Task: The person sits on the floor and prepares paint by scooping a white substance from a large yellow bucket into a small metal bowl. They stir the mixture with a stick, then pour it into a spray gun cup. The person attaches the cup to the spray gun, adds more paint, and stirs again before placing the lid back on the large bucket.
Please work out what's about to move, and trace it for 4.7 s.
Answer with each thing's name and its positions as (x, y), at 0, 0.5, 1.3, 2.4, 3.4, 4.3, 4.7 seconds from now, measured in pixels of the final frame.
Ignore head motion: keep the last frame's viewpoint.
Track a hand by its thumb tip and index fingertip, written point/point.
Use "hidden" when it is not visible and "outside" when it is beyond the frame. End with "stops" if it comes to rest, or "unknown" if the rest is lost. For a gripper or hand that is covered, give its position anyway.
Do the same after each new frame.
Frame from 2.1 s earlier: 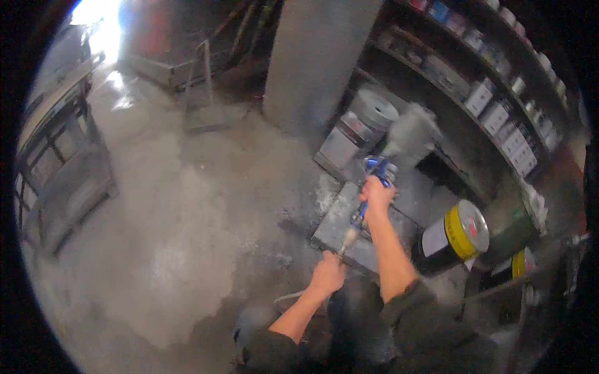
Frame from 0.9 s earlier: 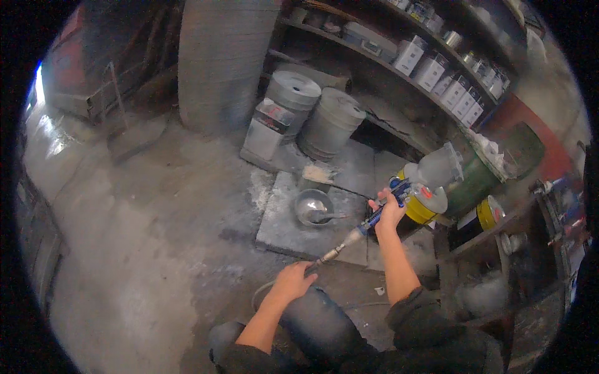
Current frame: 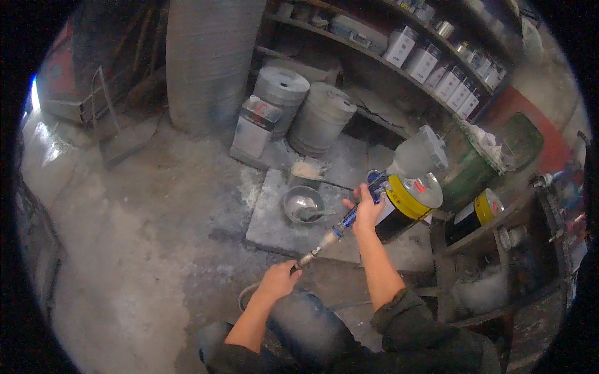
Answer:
blue spray gun with gray cup: (376, 185) (380, 183) (386, 169) (313, 251) (323, 277) (322, 263) (331, 260)
air hose with metal coupler: (244, 293) (249, 292) (251, 302) (186, 336) (184, 321) stops
round gray cup lid: (434, 148) (436, 142) (443, 148) (303, 197) (318, 251) (300, 238) (269, 232)
left hand: (301, 274)/(296, 265) (302, 273)/(297, 264) (321, 261)/(315, 241) (173, 317)/(157, 310) (319, 265)/(326, 238) (310, 258)/(294, 223) (287, 226)/(258, 221)
right hand: (365, 183)/(371, 184) (367, 181)/(369, 183) (378, 166)/(377, 177) (312, 261)/(316, 260) (331, 288)/(318, 275) (328, 278)/(323, 262) (334, 274)/(332, 259)

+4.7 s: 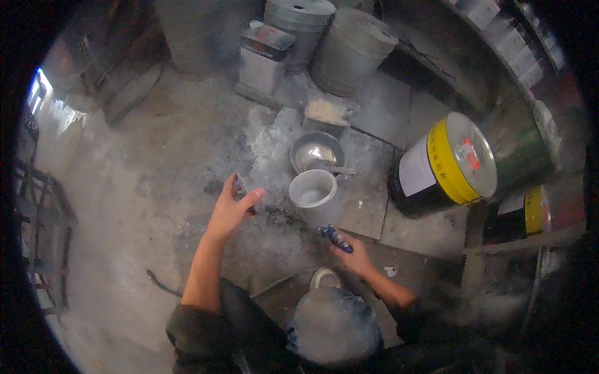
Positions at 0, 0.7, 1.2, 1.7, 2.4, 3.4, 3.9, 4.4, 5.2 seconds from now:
blue spray gun with gray cup: (329, 232) (396, 196) (406, 169) (390, 230) (385, 211) (397, 201) stops
round gray cup lid: (243, 194) (256, 182) (258, 184) (254, 182) (282, 163) (304, 158) (307, 159) (309, 161) (305, 154)
left hand: (262, 190)/(237, 176) (268, 187)/(244, 177) (273, 188)/(249, 176) (239, 170)/(255, 172) (269, 163)/(269, 167) (297, 165)/(297, 139) (295, 161)/(302, 138) (297, 154)/(302, 141) (303, 164)/(306, 139)
right hand: (332, 248)/(334, 228) (398, 213)/(401, 188) (414, 194)/(412, 166) (392, 254)/(394, 230) (389, 220)/(394, 203) (333, 165)/(332, 160) (333, 168)/(332, 162) (336, 165)/(335, 156) (335, 170)/(333, 163)

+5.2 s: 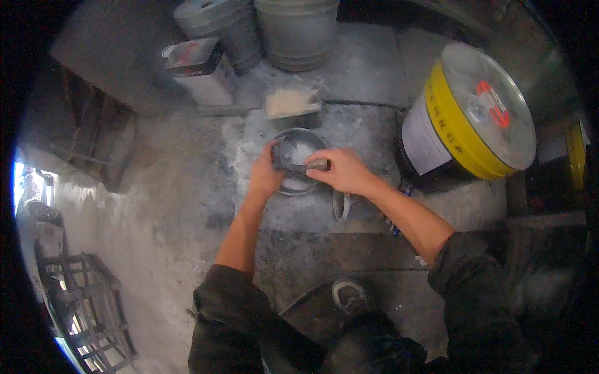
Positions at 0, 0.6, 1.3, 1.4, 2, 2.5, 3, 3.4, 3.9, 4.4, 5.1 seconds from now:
round gray cup lid: (284, 159) (286, 159) (290, 164) (294, 156) (290, 156) (295, 161) (295, 163) (298, 163) (292, 173) (290, 160) (290, 167)
paint-stained brush: (304, 167) (310, 168) (309, 156) (314, 158) (309, 166) (317, 165) (316, 165) (315, 169) (331, 151) (320, 162) (314, 147)
left hand: (285, 171)/(278, 142) (273, 163)/(273, 142) (273, 168)/(274, 145) (285, 164)/(286, 139) (278, 170)/(274, 149) (280, 170)/(277, 149) (280, 174)/(277, 153) (282, 172)/(278, 153) (276, 169)/(275, 157) (279, 170)/(270, 153) (276, 172)/(274, 152)
right hand: (315, 173)/(312, 164) (321, 171)/(319, 162) (317, 170)/(317, 159) (322, 167)/(322, 157) (317, 171)/(317, 162) (323, 159)/(324, 161) (317, 156)/(317, 158) (318, 163)/(320, 163) (332, 145)/(338, 142) (320, 157)/(321, 157) (319, 138)/(319, 140)

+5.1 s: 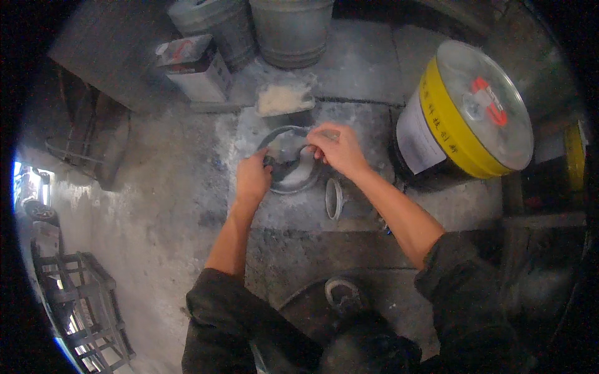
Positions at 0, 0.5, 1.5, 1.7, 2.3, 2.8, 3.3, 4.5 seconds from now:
blue spray gun with gray cup: (385, 215) (385, 215) (385, 215) (385, 215) (385, 215) (396, 207) (397, 222) (248, 177)
round gray cup lid: (282, 165) (275, 163) (255, 160) (239, 182) (261, 204) stops
paint-stained brush: (305, 145) (310, 162) (323, 155) (305, 171) (307, 179) (307, 179) (307, 179) (307, 156)
left hand: (268, 170)/(266, 150) (263, 164)/(264, 146) (262, 165)/(249, 149) (237, 190)/(226, 180) (241, 211)/(231, 204) (208, 216)/(222, 199) (324, 273)/(320, 243) (248, 187)/(254, 193)
right hand: (310, 136)/(311, 138) (314, 161)/(316, 158) (339, 155)/(334, 147) (324, 172)/(316, 161) (337, 174)/(313, 159) (393, 228)/(409, 196) (389, 245)/(402, 210) (307, 149)/(300, 155)

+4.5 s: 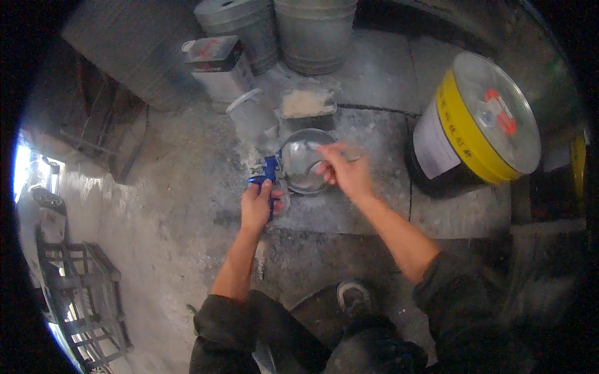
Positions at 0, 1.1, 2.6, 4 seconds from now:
blue spray gun with gray cup: (268, 171) (265, 163) (266, 170) (252, 191)
paint-stained brush: (326, 154) (314, 171) (317, 153) (325, 152)
left hand: (268, 179)/(272, 186) (263, 167)/(274, 177) (268, 179)/(270, 190) (241, 191)/(222, 205)
right hand: (326, 148)/(319, 153) (319, 170)/(315, 167) (323, 140)/(321, 149) (319, 150)/(324, 153)

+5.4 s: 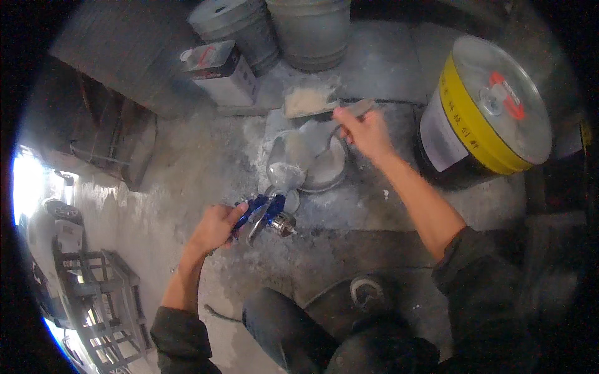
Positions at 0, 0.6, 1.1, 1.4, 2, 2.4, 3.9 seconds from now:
blue spray gun with gray cup: (268, 206) (262, 203) (265, 198) (262, 197) (260, 205) (266, 209) (242, 195)
paint-stained brush: (337, 122) (328, 165) (327, 137) (330, 145) (334, 139) (309, 140) (335, 164)
left hand: (244, 203)/(234, 230) (242, 207)/(244, 234) (245, 202)/(247, 230) (242, 202)/(246, 229) (238, 205)/(235, 236) (241, 210)/(235, 242) (238, 216)/(252, 234)
right hand: (333, 111)/(336, 121) (329, 161)/(333, 160) (329, 135)/(329, 141) (328, 145)/(328, 149) (332, 137)/(336, 142) (313, 144)/(316, 140) (336, 163)/(341, 163)

